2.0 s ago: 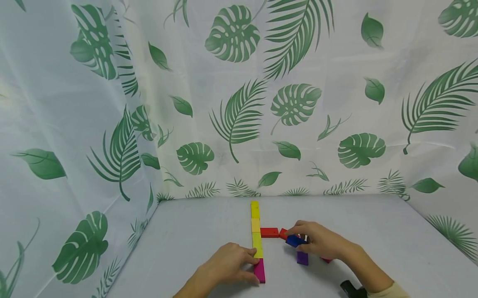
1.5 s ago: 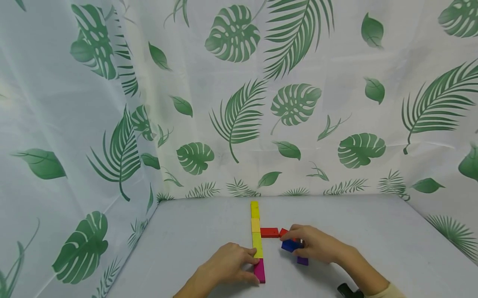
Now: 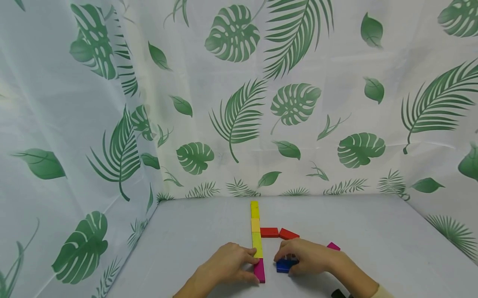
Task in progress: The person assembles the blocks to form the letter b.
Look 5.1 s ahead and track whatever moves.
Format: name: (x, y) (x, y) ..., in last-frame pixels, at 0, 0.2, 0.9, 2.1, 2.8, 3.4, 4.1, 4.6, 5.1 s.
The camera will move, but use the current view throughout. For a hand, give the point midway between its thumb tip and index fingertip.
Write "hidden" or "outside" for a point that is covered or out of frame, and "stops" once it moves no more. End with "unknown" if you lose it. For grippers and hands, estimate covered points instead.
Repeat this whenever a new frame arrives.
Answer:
blue block: (287, 266) (288, 268) (292, 270) (295, 272) stops
right hand: (287, 268) (289, 269) (293, 272) (296, 273) (297, 272) stops

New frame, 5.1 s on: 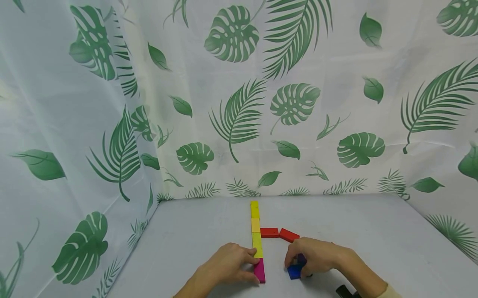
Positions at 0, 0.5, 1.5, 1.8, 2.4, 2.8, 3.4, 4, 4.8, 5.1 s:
magenta block: (330, 250) (330, 250) (330, 250) (330, 250) (330, 250) (327, 251) (326, 250) (323, 249) (314, 236) (310, 234)
right hand: (299, 270) (305, 250) (319, 240) (322, 241) (327, 249) (329, 251) (331, 254) (330, 251) (319, 238) (315, 236)

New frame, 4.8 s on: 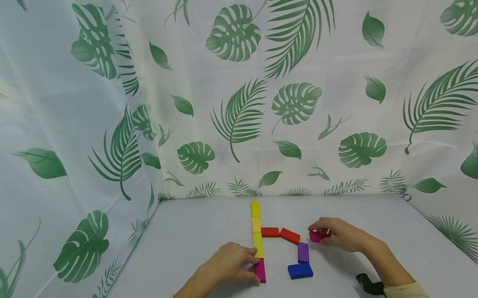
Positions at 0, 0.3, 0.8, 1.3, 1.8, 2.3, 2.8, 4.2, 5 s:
magenta block: (317, 237) (313, 235) (303, 236) (295, 238) (289, 242) (283, 248) (279, 253) (274, 264) (274, 266)
right hand: (320, 238) (316, 236) (304, 236) (297, 239) (290, 241) (285, 247) (282, 251) (276, 262) (275, 266)

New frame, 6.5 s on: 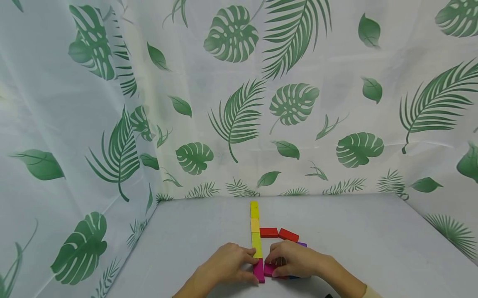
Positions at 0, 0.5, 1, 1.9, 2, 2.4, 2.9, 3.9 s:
right hand: (275, 269) (278, 264) (297, 261) (307, 264) (307, 266) (305, 270) stops

